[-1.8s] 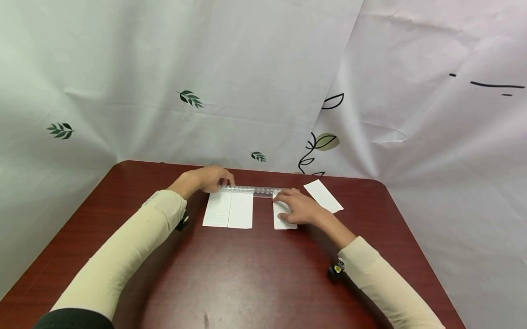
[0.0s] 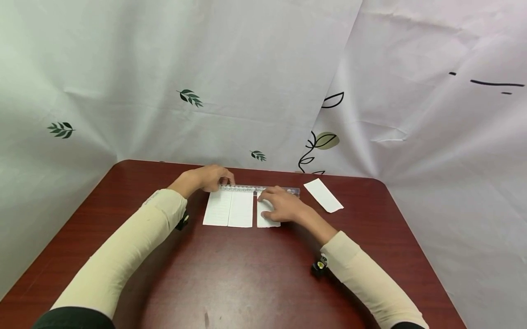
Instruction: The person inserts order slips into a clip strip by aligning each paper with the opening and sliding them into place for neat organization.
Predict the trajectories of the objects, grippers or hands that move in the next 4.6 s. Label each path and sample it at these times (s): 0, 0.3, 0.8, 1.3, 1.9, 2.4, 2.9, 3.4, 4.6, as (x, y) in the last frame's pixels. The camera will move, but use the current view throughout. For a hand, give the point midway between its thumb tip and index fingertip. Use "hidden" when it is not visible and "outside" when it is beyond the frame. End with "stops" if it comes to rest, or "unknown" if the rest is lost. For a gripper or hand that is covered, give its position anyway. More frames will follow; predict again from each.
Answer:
right hand: (255, 209) (254, 209) (253, 208) (252, 209) (252, 210) (252, 209) (255, 207) (271, 202) (307, 199)

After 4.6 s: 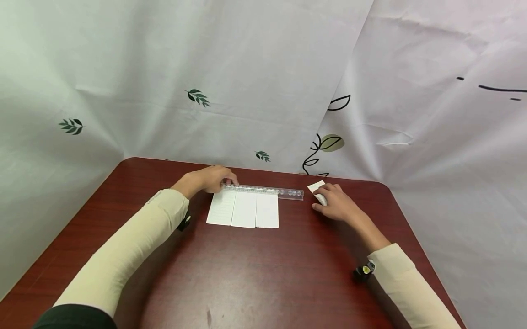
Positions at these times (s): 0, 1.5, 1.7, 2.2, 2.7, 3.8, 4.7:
white paper order slip: (325, 196) (326, 197) (326, 197) (327, 200) (327, 199) (319, 205) (309, 209)
right hand: (311, 201) (326, 195) (326, 195) (330, 196) (332, 194) (322, 206) (313, 207)

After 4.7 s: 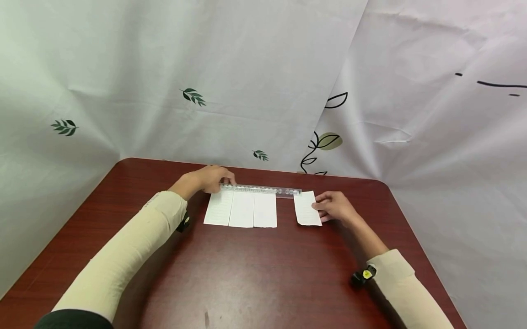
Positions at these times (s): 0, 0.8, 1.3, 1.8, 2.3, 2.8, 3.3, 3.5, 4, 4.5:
white paper order slip: (307, 208) (306, 211) (304, 212) (303, 211) (302, 212) (298, 211) (294, 210) (292, 209) stops
right hand: (311, 206) (298, 209) (293, 209) (293, 210) (292, 210) (288, 210) (284, 210) (282, 209) (279, 209) (277, 208)

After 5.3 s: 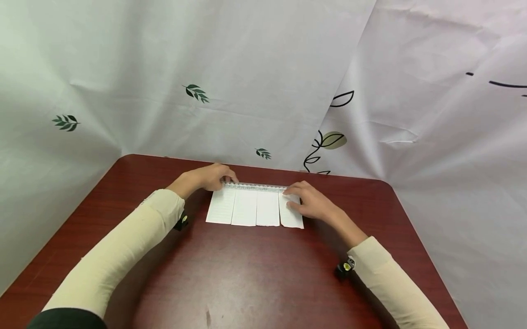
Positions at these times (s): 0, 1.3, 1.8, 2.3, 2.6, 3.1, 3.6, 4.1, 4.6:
clear plastic clip strip: (264, 188) (262, 187) (262, 188) (262, 187) (262, 185) (264, 177) stops
white paper order slip: (268, 207) (268, 207) (268, 207) (268, 207) (268, 205) (270, 196) (273, 192) stops
white paper order slip: (291, 209) (291, 209) (291, 209) (291, 208) (291, 206) (293, 199) (294, 194) stops
white paper order slip: (221, 205) (221, 205) (221, 205) (222, 205) (222, 203) (225, 195) (230, 189) stops
white paper order slip: (245, 207) (245, 207) (245, 207) (245, 206) (245, 204) (248, 196) (252, 191) stops
left hand: (223, 183) (223, 185) (224, 185) (222, 185) (224, 183) (225, 174) (229, 171) stops
right hand: (283, 201) (293, 190) (292, 190) (292, 190) (293, 186) (295, 179) stops

